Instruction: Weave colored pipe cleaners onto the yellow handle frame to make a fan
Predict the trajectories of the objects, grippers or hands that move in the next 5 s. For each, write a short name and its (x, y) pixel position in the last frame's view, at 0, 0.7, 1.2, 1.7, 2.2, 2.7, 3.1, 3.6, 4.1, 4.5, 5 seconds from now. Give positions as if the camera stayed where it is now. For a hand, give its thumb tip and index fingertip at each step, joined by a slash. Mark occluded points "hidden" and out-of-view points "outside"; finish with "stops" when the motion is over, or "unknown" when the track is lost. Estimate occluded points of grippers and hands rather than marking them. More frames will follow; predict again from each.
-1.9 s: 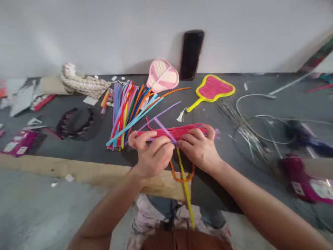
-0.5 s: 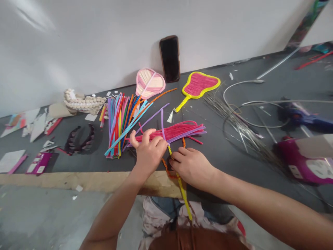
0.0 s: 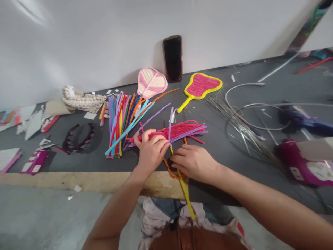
left hand: (169, 142)/(168, 143) (168, 143)/(168, 144) (166, 142)/(167, 145) (162, 141)/(163, 145) (163, 144)/(169, 144) (165, 146)/(169, 145) (164, 147)/(171, 144) (162, 147)/(172, 144) (168, 150)/(175, 147) (163, 149)/(170, 147) (162, 145)/(167, 147)
right hand: (174, 163)/(175, 162) (176, 140)/(165, 135) (179, 141)/(178, 143) (180, 140)/(179, 144) (179, 140)/(176, 141) (182, 138)/(179, 140) (198, 123)/(197, 125) (189, 132)/(189, 135) (178, 152)/(171, 138) unknown

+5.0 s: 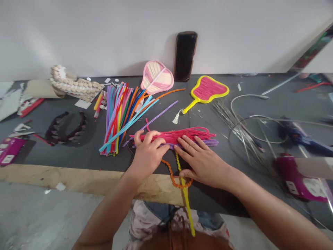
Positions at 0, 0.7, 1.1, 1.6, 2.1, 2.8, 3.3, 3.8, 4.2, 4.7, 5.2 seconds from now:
left hand: (164, 147)/(169, 148) (157, 145)/(163, 140) (183, 165)/(177, 139) (182, 163)/(180, 142) (183, 164)/(181, 143) (184, 166)/(181, 143) (184, 164)/(181, 143) (184, 165)/(180, 143) (174, 165)/(175, 145) (175, 168)/(176, 149) (157, 150)/(159, 139)
right hand: (178, 174)/(174, 147) (176, 171)/(173, 147) (176, 166)/(172, 144) (208, 125)/(201, 123) (196, 131)/(194, 132) (199, 125)/(191, 123) (199, 126)/(189, 125) (180, 147)/(180, 131) (181, 146)/(180, 131) (179, 143)/(179, 131) (183, 141)/(182, 129)

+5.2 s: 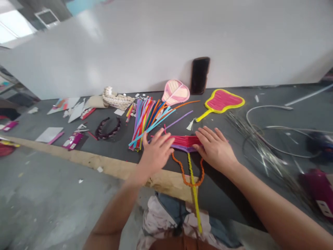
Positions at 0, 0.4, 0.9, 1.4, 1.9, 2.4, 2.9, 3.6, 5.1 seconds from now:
purple pipe cleaner: (174, 123) (171, 125) (205, 122) (239, 150) (232, 149) (231, 159) (206, 153) (188, 149) (189, 147)
left hand: (172, 148)/(174, 140) (163, 131)/(163, 132) (179, 124)/(177, 127) (183, 148)/(182, 150) (185, 153)/(185, 153) (185, 155)/(182, 156) (179, 151)/(178, 155) (172, 148)/(175, 150) (182, 149)/(189, 151)
right hand: (195, 143)/(195, 133) (207, 138)/(202, 132) (229, 136)/(221, 128) (224, 148)/(219, 150) (212, 151)/(216, 154) (209, 154)/(211, 157) (197, 154)/(194, 149) (198, 152)/(198, 153) (236, 149)/(232, 151)

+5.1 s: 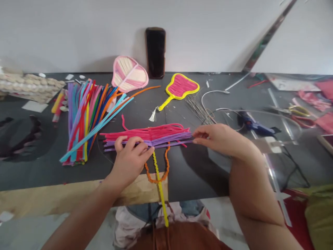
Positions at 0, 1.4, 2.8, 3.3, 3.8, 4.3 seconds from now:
purple pipe cleaner: (153, 146) (153, 147) (147, 150) (149, 148) (148, 151) (151, 148)
left hand: (145, 150)/(154, 150) (148, 151)/(153, 150) (133, 151)/(132, 150) (146, 155)/(146, 141) (147, 150)/(152, 147) (148, 148)/(152, 148)
right hand: (196, 138)/(193, 140) (157, 148)/(157, 149) (157, 146)/(158, 148) (156, 146)/(158, 147) (157, 145)/(159, 147) (179, 137)/(176, 139)

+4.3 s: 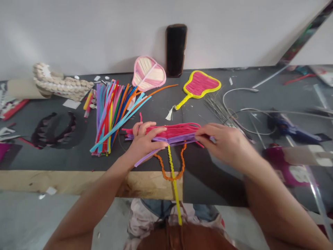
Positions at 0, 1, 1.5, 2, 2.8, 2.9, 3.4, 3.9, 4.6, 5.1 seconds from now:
right hand: (199, 137)/(195, 138) (198, 151)/(184, 139) (184, 147)/(174, 135) (179, 140)/(180, 142) (172, 141)/(175, 142) (173, 141)/(174, 143) (172, 140)/(173, 141) (170, 140)/(172, 142) (167, 142)/(165, 145) (170, 145)/(159, 147)

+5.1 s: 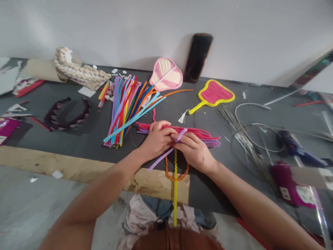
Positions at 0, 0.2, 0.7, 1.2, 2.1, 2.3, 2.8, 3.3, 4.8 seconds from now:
purple pipe cleaner: (174, 146) (175, 144) (177, 141) (179, 140) (178, 141) stops
left hand: (174, 143)/(176, 143) (175, 143)/(177, 143) (176, 143)/(175, 144) (175, 157)/(180, 161) (173, 139)/(168, 141) (171, 139)/(167, 141) (168, 139)/(169, 140) (174, 144)/(177, 143) (173, 143)/(177, 144)
right hand: (182, 145)/(171, 146) (182, 145)/(171, 146) (180, 144)/(176, 143) (181, 143)/(176, 143) (183, 141)/(179, 143) (185, 143)/(180, 144) (185, 144)/(181, 147) (185, 145)/(180, 147) (185, 151)/(180, 146)

